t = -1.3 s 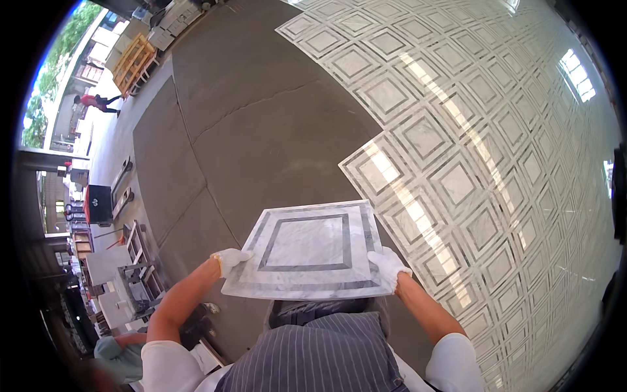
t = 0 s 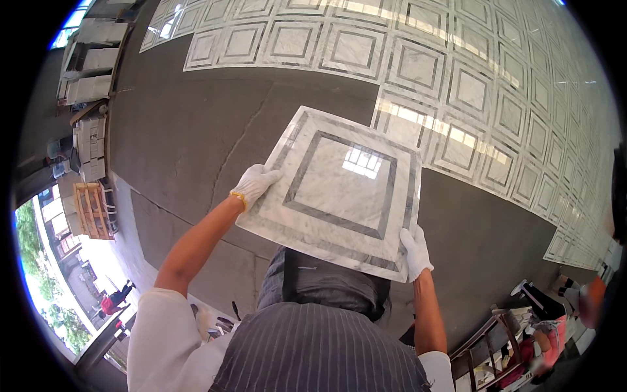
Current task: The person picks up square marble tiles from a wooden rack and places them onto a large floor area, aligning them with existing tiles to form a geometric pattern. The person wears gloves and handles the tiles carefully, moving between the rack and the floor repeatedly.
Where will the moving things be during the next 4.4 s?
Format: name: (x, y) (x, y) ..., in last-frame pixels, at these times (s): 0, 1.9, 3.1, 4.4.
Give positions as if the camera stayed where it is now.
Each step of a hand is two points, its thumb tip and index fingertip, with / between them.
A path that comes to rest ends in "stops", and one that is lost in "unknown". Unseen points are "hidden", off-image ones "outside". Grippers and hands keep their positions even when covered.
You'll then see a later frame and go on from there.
square white marble tile with gray inlaid borders: (340, 184) (335, 112) stops
left hand: (281, 175)/(275, 178) (304, 108)/(301, 110) (308, 107)/(303, 111) (316, 92)/(304, 89)
right hand: (403, 231)/(406, 222) (363, 128)/(369, 127) (385, 111)/(393, 111) (383, 124)/(392, 116)

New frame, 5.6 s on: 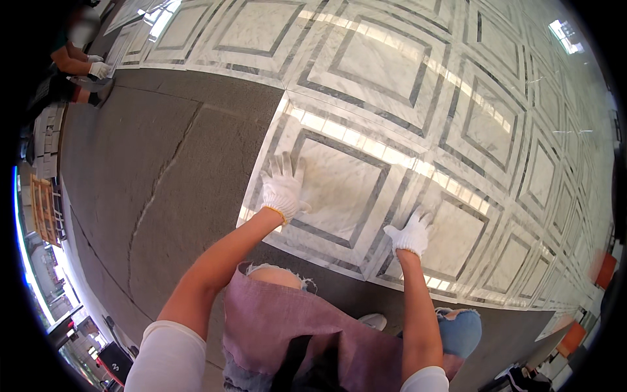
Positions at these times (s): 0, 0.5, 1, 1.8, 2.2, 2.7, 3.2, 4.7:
left hand: (309, 208)/(300, 158) (308, 209)/(301, 159) (309, 209)/(303, 156) (310, 208)/(302, 154) (311, 182)/(309, 131) (308, 173)/(314, 144) (299, 222)/(305, 196) outside
right hand: (389, 230)/(424, 208) (389, 231)/(425, 208) (389, 231)/(426, 206) (389, 231)/(427, 205) (388, 230)/(426, 205) (386, 233)/(424, 206) (369, 257)/(403, 228) unknown

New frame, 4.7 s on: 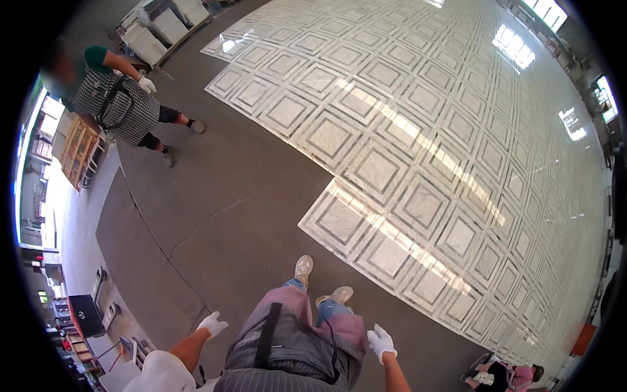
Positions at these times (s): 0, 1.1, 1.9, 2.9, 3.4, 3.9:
left hand: (227, 324)/(217, 312) (256, 320)/(254, 319) (282, 312)/(283, 308) (217, 337)/(218, 336) (239, 261)/(239, 259) (286, 257)/(286, 255)
right hand: (368, 333)/(375, 326) (383, 341)/(382, 341) (390, 357)/(389, 358) (435, 287)/(432, 292) (372, 312)/(371, 309) (356, 325)/(356, 323)

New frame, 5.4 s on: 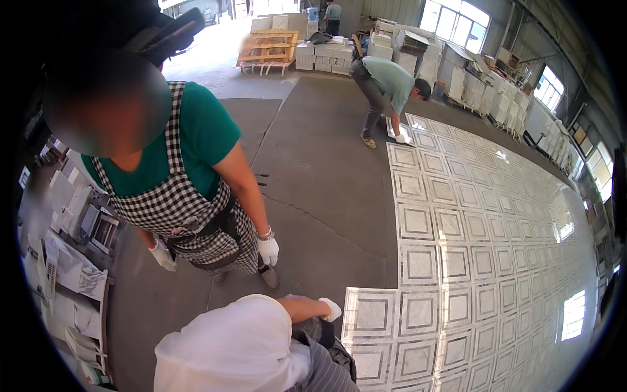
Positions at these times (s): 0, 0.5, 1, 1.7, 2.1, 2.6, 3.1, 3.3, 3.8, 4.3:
left hand: (330, 315)/(332, 313) (322, 308)/(323, 307) (328, 293)/(331, 292) (372, 286)/(375, 289) (357, 331)/(359, 334) (334, 355)/(337, 355) (330, 385)/(332, 385) (337, 389)/(338, 389) outside outside
right hand: (358, 366)/(361, 365) (339, 390)/(342, 389) outside (282, 374)/(281, 371) (268, 375)/(264, 373) outside (227, 379)/(229, 377) (232, 391)/(233, 388) outside outside

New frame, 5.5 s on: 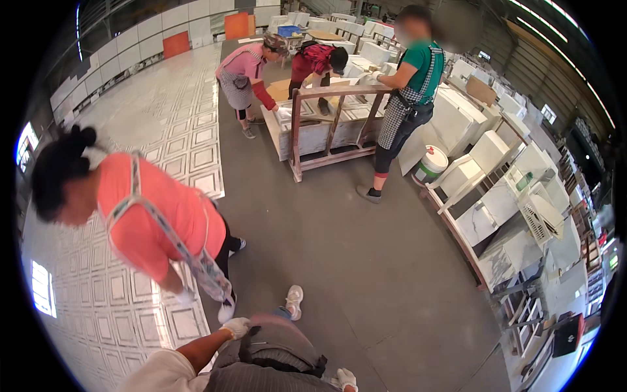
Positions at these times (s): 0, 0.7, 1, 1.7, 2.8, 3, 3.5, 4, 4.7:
left hand: (247, 328)/(250, 325) (267, 251)/(269, 246) (241, 275)/(242, 273) (249, 194)/(248, 195) (227, 147)/(228, 152) (215, 160)/(215, 163) (220, 140)/(218, 143) (224, 124)/(222, 127) (224, 107)/(223, 111)
right hand: (338, 367)/(336, 368) (355, 289)/(353, 290) (350, 269)/(350, 274) (330, 184)/(332, 188) (307, 107)/(313, 107) (305, 88)/(308, 88) (300, 83)/(303, 82) (297, 90)/(298, 90) (302, 88)/(303, 90)

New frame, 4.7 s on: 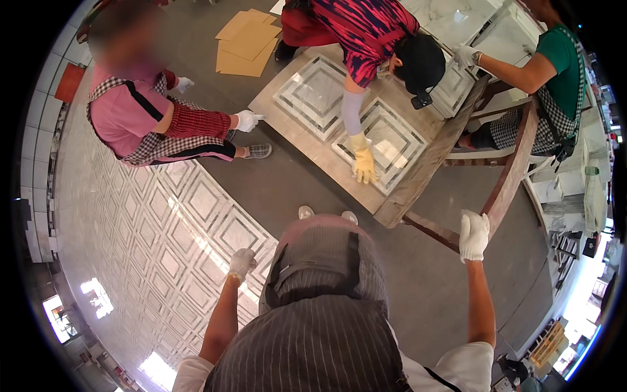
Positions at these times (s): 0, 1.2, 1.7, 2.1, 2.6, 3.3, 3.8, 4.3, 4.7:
left hand: (251, 253)/(254, 256) (248, 240)/(250, 243) (250, 244)/(252, 247) (252, 235)/(254, 239) (241, 179)/(243, 183) (229, 137)/(230, 140) (230, 110)/(230, 114) (247, 114)/(246, 117) (248, 119)/(247, 123)
right hand: (466, 219)/(464, 215) (462, 216)/(462, 218) (462, 216)/(462, 217) (461, 216)/(461, 215) (459, 216)/(460, 217) (458, 214)/(458, 220) (343, 208)/(344, 217) (322, 192)/(321, 196) (317, 171)/(317, 176)

